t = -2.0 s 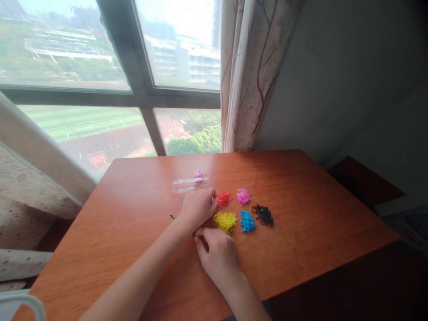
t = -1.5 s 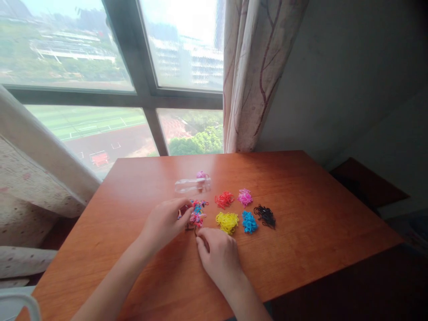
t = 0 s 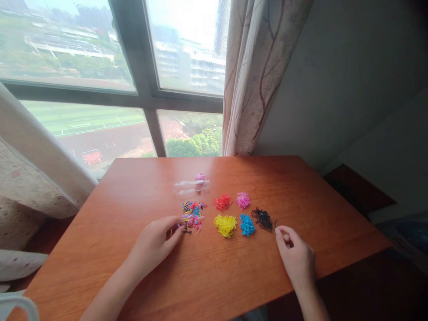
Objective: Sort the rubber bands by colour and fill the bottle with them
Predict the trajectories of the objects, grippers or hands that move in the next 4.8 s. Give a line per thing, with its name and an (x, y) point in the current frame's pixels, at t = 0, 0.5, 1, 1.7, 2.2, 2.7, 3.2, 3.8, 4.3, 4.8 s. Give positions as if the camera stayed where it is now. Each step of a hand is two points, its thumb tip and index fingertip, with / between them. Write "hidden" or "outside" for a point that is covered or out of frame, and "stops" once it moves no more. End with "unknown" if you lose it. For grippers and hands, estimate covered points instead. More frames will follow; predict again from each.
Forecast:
red rubber band: hidden hidden hidden hidden hidden hidden hidden (185, 221) (212, 203) (215, 198)
left hand: (183, 229)/(186, 232) (183, 229)/(186, 232) (183, 230)/(185, 232) (182, 230)/(184, 233) (182, 233)/(186, 235) (183, 222)/(186, 217) (184, 224)/(189, 221) (183, 224)/(184, 225) (209, 204)/(210, 207) (213, 200)/(214, 200)
right hand: (278, 231)/(278, 233) (270, 225)/(269, 227) (271, 225)/(270, 226) (239, 233)/(234, 233) (207, 239)/(202, 241) (206, 240)/(201, 243) stops

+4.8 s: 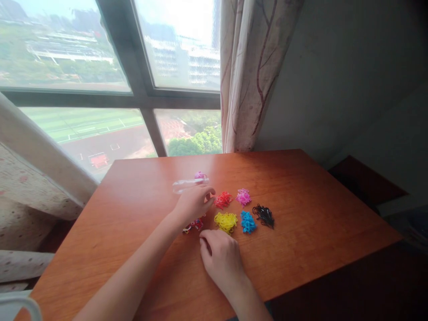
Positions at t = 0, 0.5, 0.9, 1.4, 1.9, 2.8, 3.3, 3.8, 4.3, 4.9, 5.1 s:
pink rubber band: hidden hidden (225, 192) (247, 188) hidden hidden hidden hidden hidden hidden hidden
black rubber band: hidden hidden hidden hidden hidden (189, 231) (194, 228) (214, 227) (276, 221) (274, 220) hidden
left hand: (213, 198)/(214, 198) (215, 199)/(218, 199) (222, 195)/(225, 196) (244, 190)/(245, 190) (210, 199)/(210, 200) (177, 228)/(181, 230) (181, 230)/(186, 232) (180, 228)/(181, 234) (187, 232)/(188, 239) (180, 229)/(184, 231) (180, 228)/(184, 229)
right hand: (207, 241)/(200, 241) (207, 241)/(200, 241) (206, 240)/(200, 241) (206, 240)/(202, 243) (205, 240)/(200, 242) (195, 235)/(190, 233) (198, 232)/(194, 235) (221, 230)/(217, 234) (281, 222)/(280, 224) stops

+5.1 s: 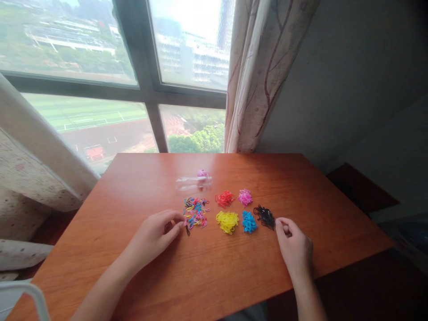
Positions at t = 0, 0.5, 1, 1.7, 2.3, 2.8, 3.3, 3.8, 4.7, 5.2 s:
blue rubber band: hidden hidden hidden hidden hidden hidden (192, 226) (190, 225) (248, 214) hidden
pink rubber band: hidden hidden hidden hidden hidden hidden (198, 227) (197, 229) (205, 228) (209, 228)
left hand: (182, 224)/(185, 225) (177, 224)/(183, 231) (180, 223)/(183, 225) (184, 224)/(188, 225) (183, 222)/(183, 225) (181, 222)/(182, 224) (185, 232)/(189, 237) (185, 226)/(189, 232) (244, 217)/(249, 216) (210, 212)/(213, 216)
right hand: (279, 222)/(277, 223) (209, 238)/(204, 241) (198, 241)/(193, 239) (200, 240)/(194, 242) (199, 239)/(193, 243) (199, 239)/(193, 243) (203, 231)/(198, 225) (204, 232)/(198, 233) (204, 244)/(196, 239) (213, 230)/(207, 233)

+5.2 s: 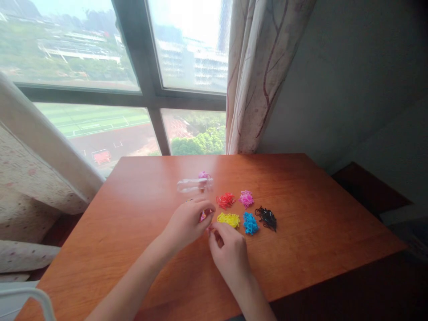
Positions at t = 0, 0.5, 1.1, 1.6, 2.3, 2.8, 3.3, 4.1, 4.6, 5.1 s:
pink rubber band: (209, 229) (246, 193) (245, 193) hidden hidden hidden hidden hidden hidden hidden
black rubber band: (189, 232) (189, 232) (189, 232) (189, 232) (189, 233) (225, 232) (274, 223) hidden hidden hidden
left hand: (210, 214)/(213, 217) (185, 225)/(188, 227) (183, 223)/(187, 226) (180, 223)/(183, 226) (184, 226)/(187, 230) (180, 224)/(184, 227) (181, 225)/(183, 227) (183, 227)/(183, 229) (184, 226)/(184, 231) (182, 224)/(182, 228)
right hand: (214, 231)/(208, 235) (251, 192)/(249, 193) (249, 194)/(244, 193) (198, 241)/(194, 244) (196, 239)/(193, 242) (230, 233)/(226, 237) (278, 225)/(277, 226) (241, 228)/(237, 229) (209, 242)/(205, 248) (208, 243)/(205, 249)

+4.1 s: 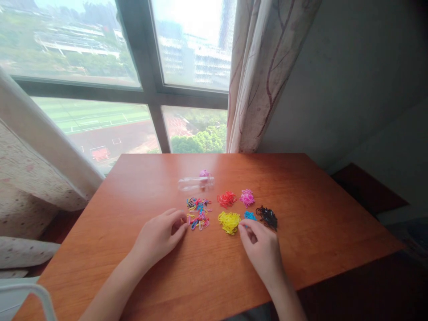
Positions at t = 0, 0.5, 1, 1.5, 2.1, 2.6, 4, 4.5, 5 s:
pink rubber band: hidden hidden (187, 220) (218, 201) (245, 189) hidden hidden hidden hidden
pink rubber band: hidden hidden hidden hidden hidden hidden (202, 226) (203, 227) (236, 204)
left hand: (184, 225)/(185, 227) (186, 225)/(186, 229) (184, 222)/(184, 226) (214, 205)/(215, 208) (242, 191)/(242, 191) (201, 202)/(202, 204) (190, 229)/(193, 229) (193, 232)/(198, 234) (191, 232)/(195, 236)
right hand: (243, 227)/(239, 228) (210, 240)/(207, 246) (210, 241)/(206, 247) (210, 242)/(204, 246) (209, 242)/(204, 246) (211, 241)/(206, 246) (207, 230)/(204, 234) (207, 231)/(204, 235) (240, 208)/(239, 212)

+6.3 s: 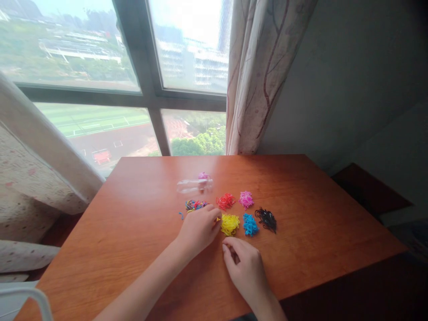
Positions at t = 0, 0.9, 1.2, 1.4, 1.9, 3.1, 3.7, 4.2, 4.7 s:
pink rubber band: hidden hidden hidden (204, 224) (201, 226) (196, 230) (196, 230) (218, 217) (252, 195)
left hand: (217, 220)/(218, 222) (183, 226)/(184, 229) (185, 230)/(188, 233) (185, 230)/(189, 232) (187, 234)/(190, 236) (189, 234)/(194, 235) (189, 231)/(194, 234) (190, 235)/(196, 236) (195, 238)/(197, 243)
right hand: (228, 247)/(220, 248) (214, 241)/(209, 244) (210, 235)/(207, 228) (208, 231)/(205, 222) (208, 231)/(205, 234) (203, 233)/(198, 235) (205, 232)/(199, 231) (225, 219)/(221, 221) (256, 197)/(255, 198)

